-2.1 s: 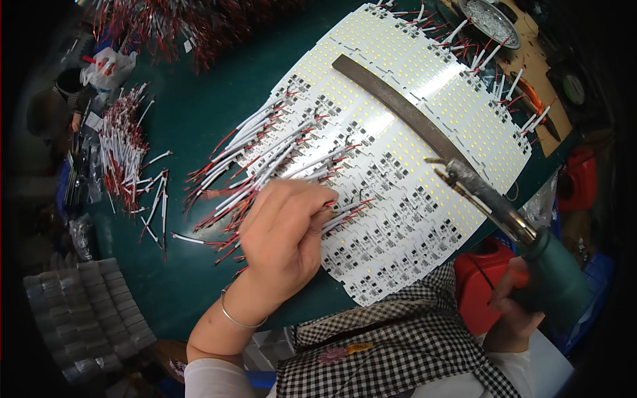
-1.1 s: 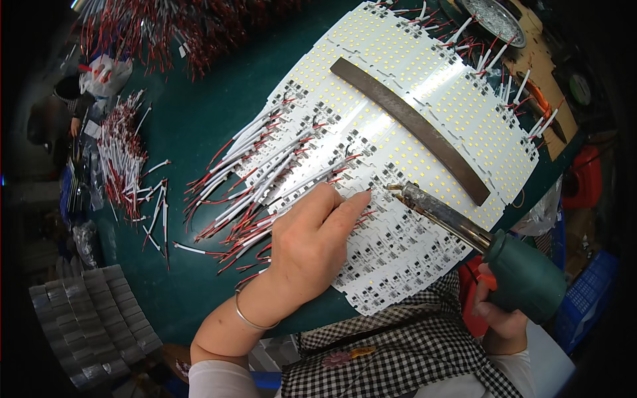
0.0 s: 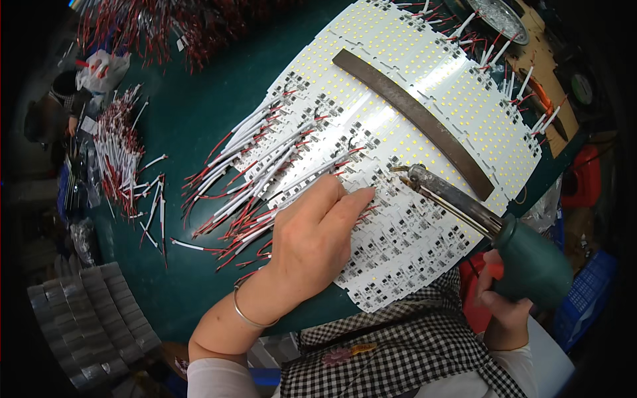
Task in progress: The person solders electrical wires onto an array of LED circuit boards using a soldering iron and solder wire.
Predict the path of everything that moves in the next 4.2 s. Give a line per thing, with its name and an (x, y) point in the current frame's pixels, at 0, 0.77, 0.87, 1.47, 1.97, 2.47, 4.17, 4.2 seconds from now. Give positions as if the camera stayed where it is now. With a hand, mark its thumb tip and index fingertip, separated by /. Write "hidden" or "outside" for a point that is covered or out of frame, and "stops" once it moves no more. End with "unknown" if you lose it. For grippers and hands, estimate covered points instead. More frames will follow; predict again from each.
green soldering gun: (506, 235) (484, 260) (481, 260) (513, 251) (534, 240) (520, 239) (484, 237) (484, 237)
left hand: (338, 209)/(370, 191) (346, 209)/(373, 196) (349, 208)/(375, 196) (350, 210)/(379, 194) (337, 195)/(371, 169) (340, 194)/(360, 165) (355, 195)/(381, 180) (355, 196)/(381, 180)
right hand: (471, 299)/(488, 244) (462, 303)/(474, 276) (467, 309)/(472, 265) (480, 311)/(495, 263) (498, 299)/(520, 242) (496, 295)/(511, 245) (474, 291)/(482, 244) (475, 289)/(483, 241)

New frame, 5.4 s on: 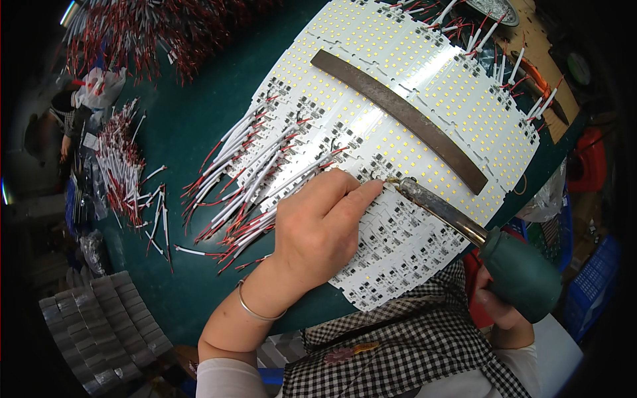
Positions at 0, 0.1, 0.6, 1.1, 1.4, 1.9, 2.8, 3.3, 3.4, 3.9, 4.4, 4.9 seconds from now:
green soldering gun: (490, 245) (489, 246) (535, 219) hidden (566, 52) (586, 134) (575, 136) (567, 144) (570, 141) (567, 163) (547, 212) (483, 285)
bunch of white-sleeved red wires: hidden hidden hidden hidden hidden hidden (146, 198) (141, 196) (116, 216) (159, 251) (178, 269) (299, 297)
left hand: (347, 199)/(377, 183) (347, 201)/(377, 183) (349, 198)/(381, 181) (294, 231)/(296, 218) (175, 251)/(159, 236) (198, 251)/(191, 245) (163, 194)/(138, 187) (152, 199)/(145, 202) (129, 212)/(126, 217) (147, 236)/(142, 228) (185, 240)/(176, 234) (310, 287)/(323, 269)
right hand: (473, 295)/(479, 262) (475, 295)/(482, 249) (502, 288)/(510, 229) (568, 86)/(559, 55) (563, 86)/(561, 73) (571, 175)/(583, 137) (556, 200)/(566, 155) (550, 215)/(568, 166) (549, 216)/(566, 167) (541, 237)/(557, 184) (519, 280)/(541, 222) (471, 327)/(481, 288)

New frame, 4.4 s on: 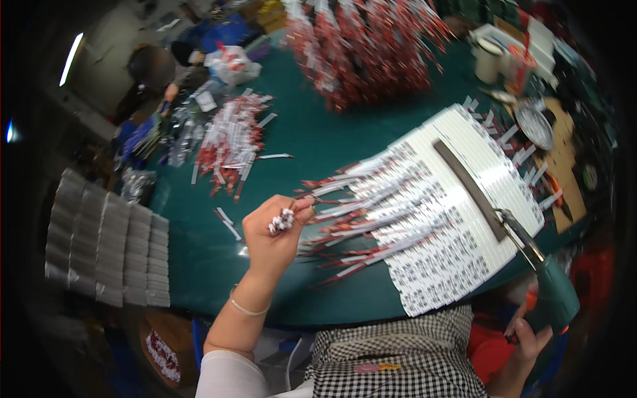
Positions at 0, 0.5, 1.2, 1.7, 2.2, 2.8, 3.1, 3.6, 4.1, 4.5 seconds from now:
green soldering gun: (545, 271) (490, 333) (471, 330) (463, 326) (481, 328) (471, 346) (464, 349) (499, 324) (497, 326) (488, 333)
bunch of white-sleeved red wires: (286, 225) (359, 295) stops
left hand: (309, 207)/(306, 199) (369, 291)/(389, 277) (363, 297)/(390, 277) (364, 296)/(390, 277) (364, 298)/(390, 279) (371, 299)/(391, 285) (376, 295)/(391, 284) (376, 298)/(393, 282) (378, 294)/(395, 275) (374, 292)/(398, 275)
right hand: (521, 320)/(541, 281) (473, 369)/(488, 334) (450, 366)/(455, 351) (448, 358)/(449, 342) (455, 369)/(467, 337) (446, 378)/(453, 364) (454, 373)/(457, 361) (474, 365)/(485, 330) (474, 365)/(486, 332) (458, 374)/(474, 343)

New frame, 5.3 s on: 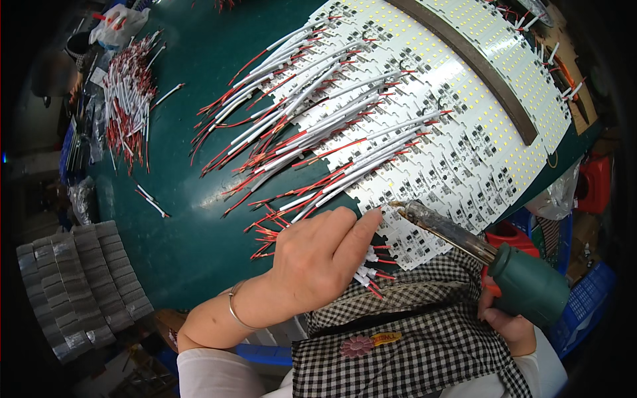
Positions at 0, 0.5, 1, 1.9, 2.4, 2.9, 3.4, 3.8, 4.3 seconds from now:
green soldering gun: (500, 263) (488, 263) (485, 264) (492, 281) (483, 284) (525, 262) (527, 255) (510, 261) (491, 263)
bunch of white-sleeved red wires: (326, 255) (328, 253) (326, 255) (326, 256) (328, 258) (330, 257) (332, 243) (343, 243) (342, 243)
left hand: (352, 238)/(373, 211) (347, 238)/(369, 209) (348, 237)/(371, 211) (354, 241)/(379, 219) (361, 241)/(380, 219) (363, 244)/(379, 223) (359, 228)/(371, 211) (365, 228)/(389, 202) (372, 228)/(390, 201)
right hand: (471, 316)/(483, 278) (480, 296)/(481, 273) (472, 304)/(476, 271) (478, 313)/(492, 283) (477, 313)/(479, 296) (495, 319)/(508, 267) (499, 314)/(506, 270) (479, 314)/(492, 274) (481, 299)/(476, 278)

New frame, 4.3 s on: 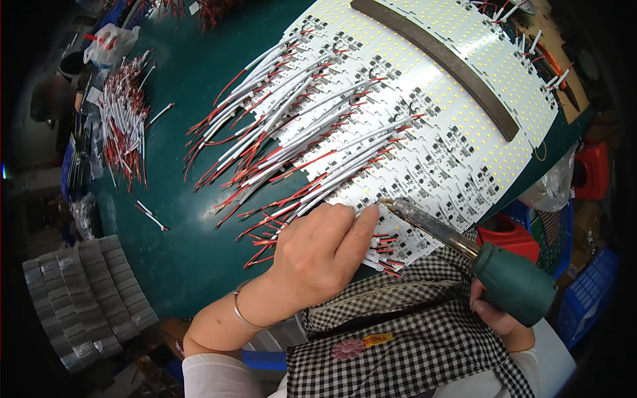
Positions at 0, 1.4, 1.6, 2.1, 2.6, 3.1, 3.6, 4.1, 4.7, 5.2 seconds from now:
green soldering gun: (483, 261) (492, 272) (483, 272) (510, 265) (529, 257) (514, 256) (502, 259) (487, 257) (499, 258) (500, 253)
bunch of white-sleeved red wires: (326, 249) (328, 253) (329, 253) (333, 254) (301, 252) (330, 242) (338, 241) stops
left hand: (356, 233)/(370, 206) (364, 234)/(379, 214) (364, 235)/(379, 214) (365, 236)/(381, 214) (335, 215)/(331, 196) (350, 225)/(382, 199) (346, 234)/(385, 201) (358, 225)/(384, 197) (367, 224)/(384, 198) (369, 224)/(385, 198)
right hand: (474, 298)/(468, 276) (478, 311)/(482, 290) (473, 307)/(476, 298) (478, 308)/(494, 276) (499, 311)/(514, 261) (488, 308)/(501, 263) (495, 302)/(497, 271) (474, 298)/(478, 290) (494, 297)/(491, 269) (474, 299)/(483, 275)

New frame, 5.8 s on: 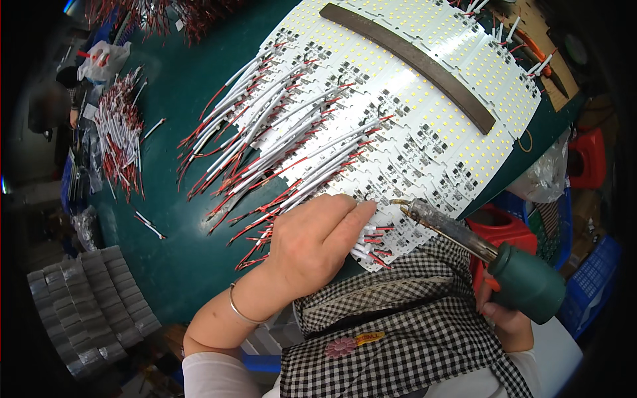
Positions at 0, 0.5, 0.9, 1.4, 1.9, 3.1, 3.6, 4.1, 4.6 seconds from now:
green soldering gun: (500, 261) (478, 265) (505, 257) (555, 254) (511, 254) (487, 247) (507, 249) (489, 259) (504, 251)
left hand: (353, 226)/(367, 203) (355, 230)/(368, 207) (347, 233)/(371, 207) (327, 213)/(335, 179) (331, 223)/(370, 193) (346, 223)/(373, 193) (340, 218)/(374, 191) (337, 223)/(382, 202) (345, 228)/(381, 200)
right hand: (477, 306)/(485, 278) (469, 299)/(472, 290) (475, 306)/(482, 270) (509, 310)/(528, 259) (483, 307)/(496, 268) (491, 266)/(480, 257) (485, 296)/(489, 277) (475, 301)/(479, 285) (482, 294)/(488, 274)

